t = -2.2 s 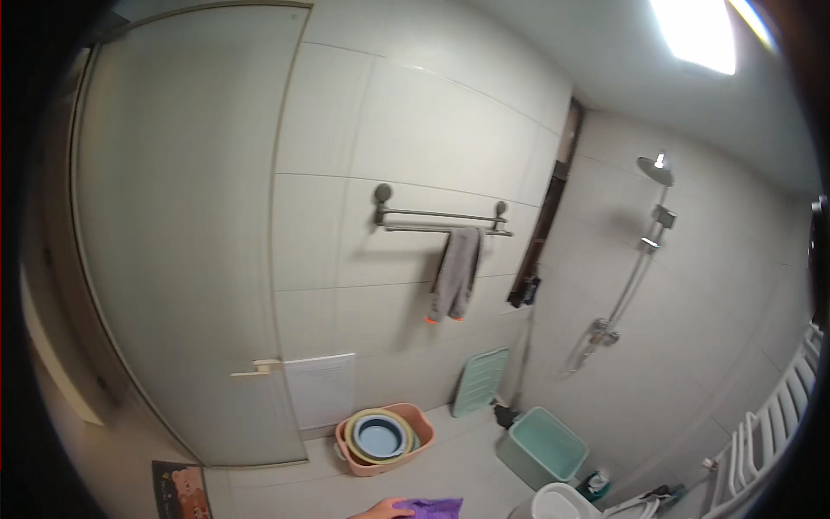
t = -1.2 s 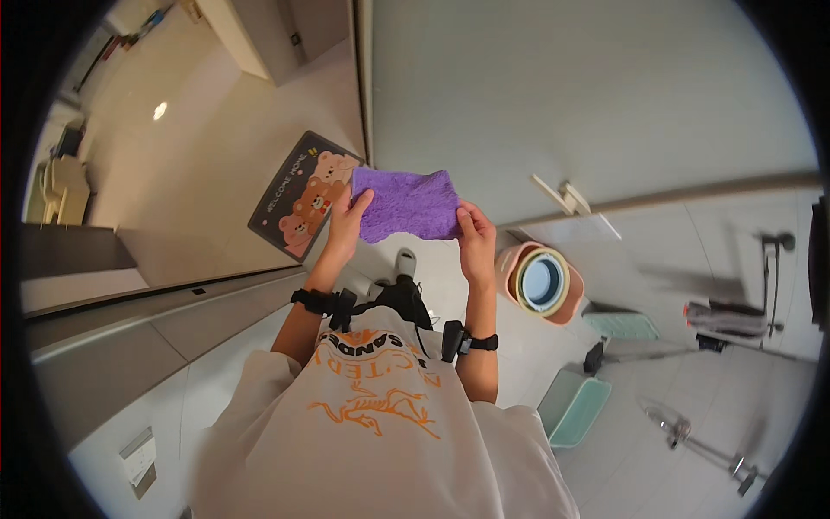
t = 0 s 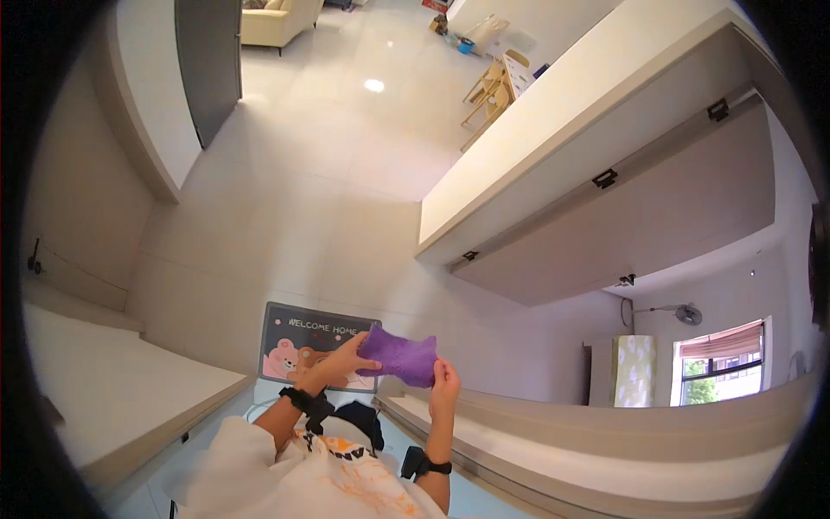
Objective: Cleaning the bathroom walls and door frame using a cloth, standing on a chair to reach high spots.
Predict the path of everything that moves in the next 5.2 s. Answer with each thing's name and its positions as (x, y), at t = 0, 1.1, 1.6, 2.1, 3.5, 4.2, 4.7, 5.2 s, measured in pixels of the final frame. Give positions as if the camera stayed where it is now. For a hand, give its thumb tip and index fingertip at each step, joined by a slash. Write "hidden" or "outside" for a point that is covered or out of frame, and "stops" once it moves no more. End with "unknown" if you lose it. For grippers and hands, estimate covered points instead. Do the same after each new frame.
purple cleaning cloth: (399, 356) (366, 107) (411, 72) (429, 39) (444, 20) (438, 17) (445, 29) (449, 35)
tan dining chair: hidden (510, 62) (510, 62) (510, 62) (510, 62) (511, 70) (502, 92) (500, 79)
left hand: (381, 367)/(378, 340) (347, 121)/(347, 112) (396, 69)/(395, 69) (421, 31)/(422, 30) (443, 17)/(442, 19) (438, 14)/(436, 17) (443, 26)/(441, 29) (448, 32)/(445, 34)
right hand: (433, 362)/(432, 355) (385, 111)/(383, 103) (427, 75)/(431, 75) (441, 45)/(441, 47) (496, 39)/(497, 39) (510, 60)/(510, 63) (504, 82)/(505, 80) (504, 69)/(504, 71)

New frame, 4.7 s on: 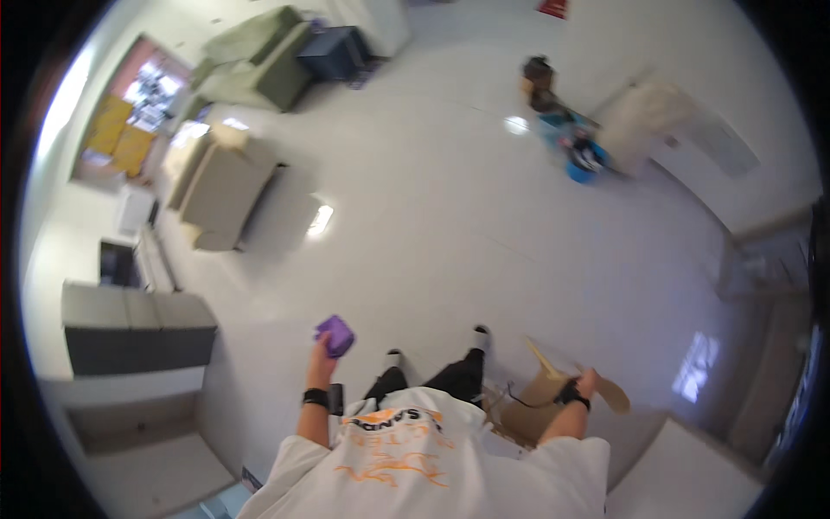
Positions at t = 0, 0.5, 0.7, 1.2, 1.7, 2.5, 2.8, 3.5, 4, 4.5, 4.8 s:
purple cleaning cloth: (336, 336) (352, 349) (353, 350) (303, 379) (318, 436) (327, 453) (290, 467) (283, 474) (263, 501) (266, 512) (269, 517)
tan dining chair: (547, 401) (561, 372) (557, 344) (414, 278) (297, 270) (217, 349) (208, 372) (204, 410) (197, 447) (208, 476) (214, 488)
left hand: (326, 331)/(331, 328) (343, 346)/(347, 340) (343, 350)/(347, 345) (297, 383)/(298, 379) (320, 441)/(321, 438) (333, 452)/(331, 459) (291, 474)/(294, 472) (287, 483)/(286, 478) (265, 508)/(265, 502) (268, 518)/(268, 514) outside/(271, 517)
right hand: (574, 373)/(582, 365) (582, 357)/(583, 355) (573, 342)/(573, 339) (440, 266)/(441, 255) (288, 233)/(289, 232) (200, 329)/(197, 329) (186, 353)/(189, 352) (186, 401)/(186, 400) (183, 440)/(182, 439) (197, 472)/(197, 472) (202, 483)/(202, 483)

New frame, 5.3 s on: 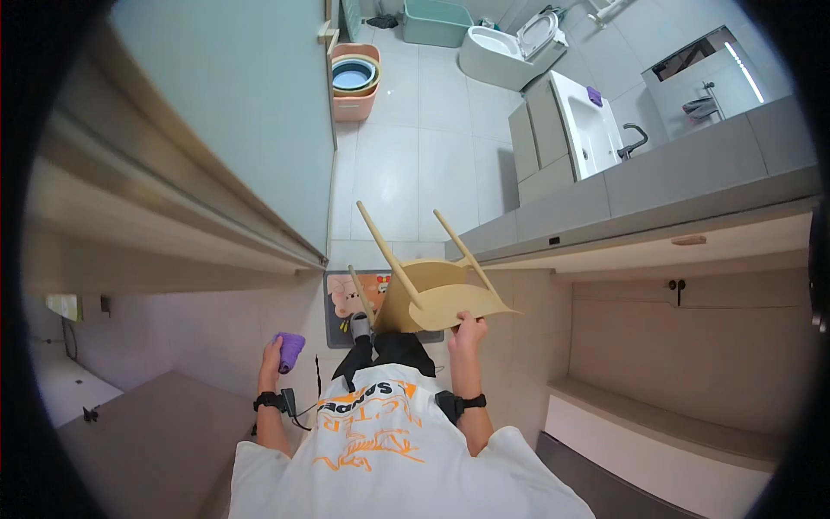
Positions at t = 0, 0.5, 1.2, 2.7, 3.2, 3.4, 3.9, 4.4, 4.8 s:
purple cleaning cloth: (290, 350) (285, 327) hidden (340, 130) (339, 114) (338, 114) (351, 115) (362, 109) (378, 99)
tan dining chair: (428, 292) (421, 227) (439, 162) (446, 77) (448, 75) (444, 71) (446, 80) stops
left hand: (281, 337)/(287, 340) (279, 313)/(280, 321) (310, 280)/(314, 288) (333, 119)/(329, 129) (335, 104)/(324, 114) (331, 103)/(320, 112) (347, 103)/(338, 115) (361, 96)/(350, 104) (375, 86)/(366, 94)
right hand: (461, 311)/(471, 303) (444, 232)/(450, 230) (474, 147)/(476, 147) (459, 50)/(465, 58) (461, 44)/(463, 53) (454, 38)/(453, 48) (457, 13)/(453, 16) outside outside

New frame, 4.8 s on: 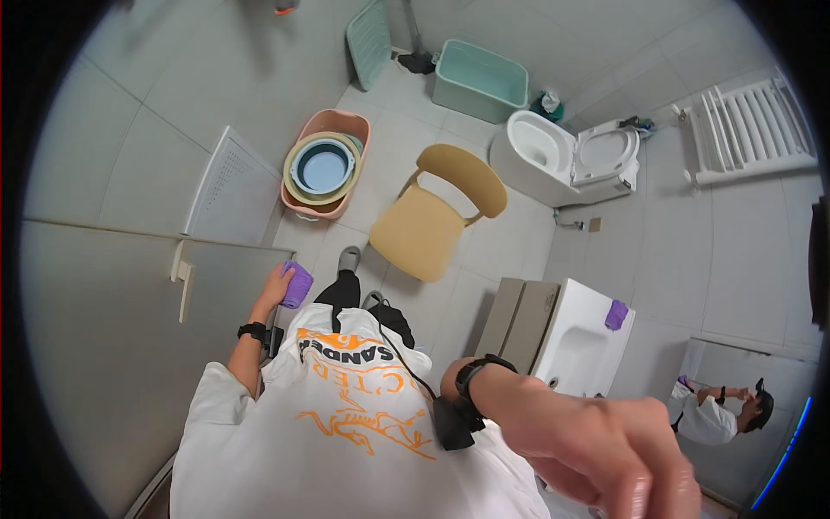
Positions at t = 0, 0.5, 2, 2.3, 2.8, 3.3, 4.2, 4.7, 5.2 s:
purple cleaning cloth: (297, 284) (272, 260) (395, 191) (398, 186) (443, 164) (448, 156) (426, 118) (420, 96) (426, 68)
left hand: (293, 268)/(289, 266) (264, 245)/(263, 245) (201, 277)/(190, 279) (205, 282)/(193, 282) (206, 280)/(194, 278) (208, 287)/(195, 284) (116, 214)/(120, 201) unknown

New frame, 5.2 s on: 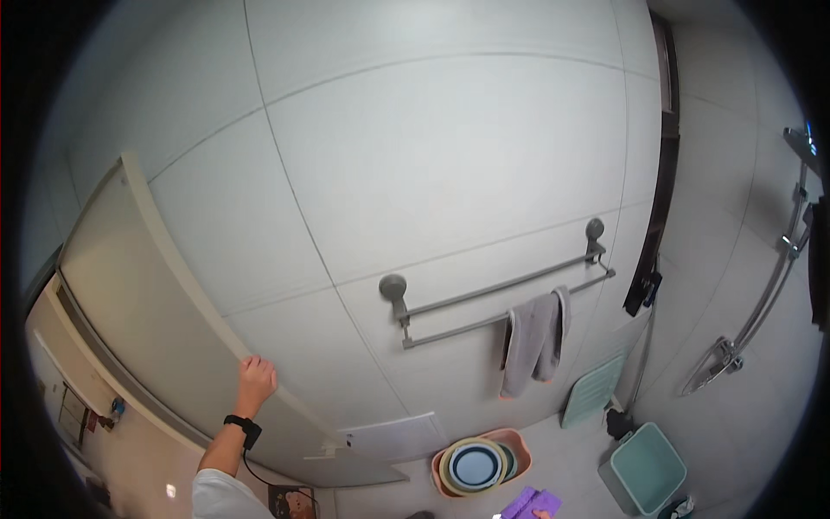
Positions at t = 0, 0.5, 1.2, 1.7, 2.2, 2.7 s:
purple cleaning cloth: (533, 506) hidden hidden hidden (690, 269) hidden
left hand: (270, 369)/(268, 370) (275, 373)/(273, 376) (282, 390)/(277, 388) (289, 402)/(284, 399) (244, 371)/(243, 358) (137, 276)/(129, 235)
right hand: (531, 509)/(532, 503) (546, 495)/(547, 488) (574, 514)/(578, 503) (595, 482)/(602, 468) (704, 286)/(712, 249) unknown

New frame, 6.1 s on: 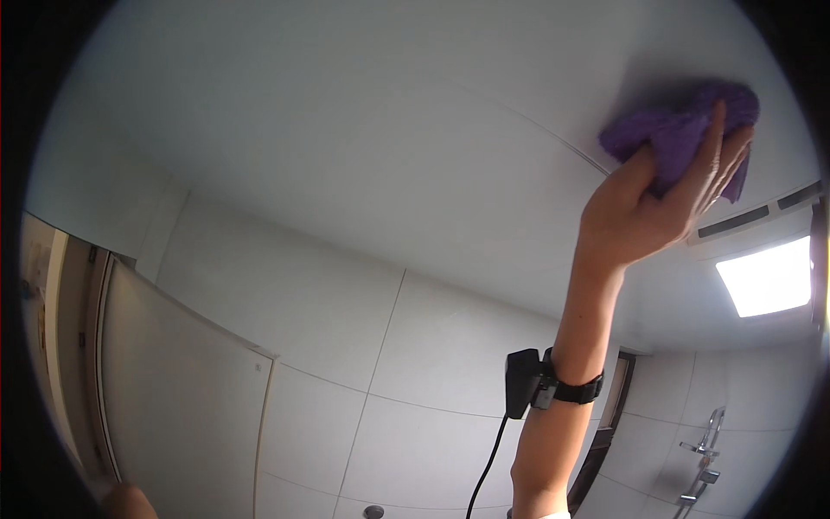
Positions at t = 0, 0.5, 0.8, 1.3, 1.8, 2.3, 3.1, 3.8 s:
purple cleaning cloth: (677, 134) (473, 251) (453, 299) (503, 345) (498, 364) (384, 286) (385, 360) (365, 386)
right hand: (658, 157)/(708, 106) (464, 272)/(454, 243) (456, 316)/(465, 292) (497, 347)/(512, 347) (487, 345)/(510, 350) (362, 297)/(378, 273) (367, 369)/(385, 348) (356, 400)/(361, 377)

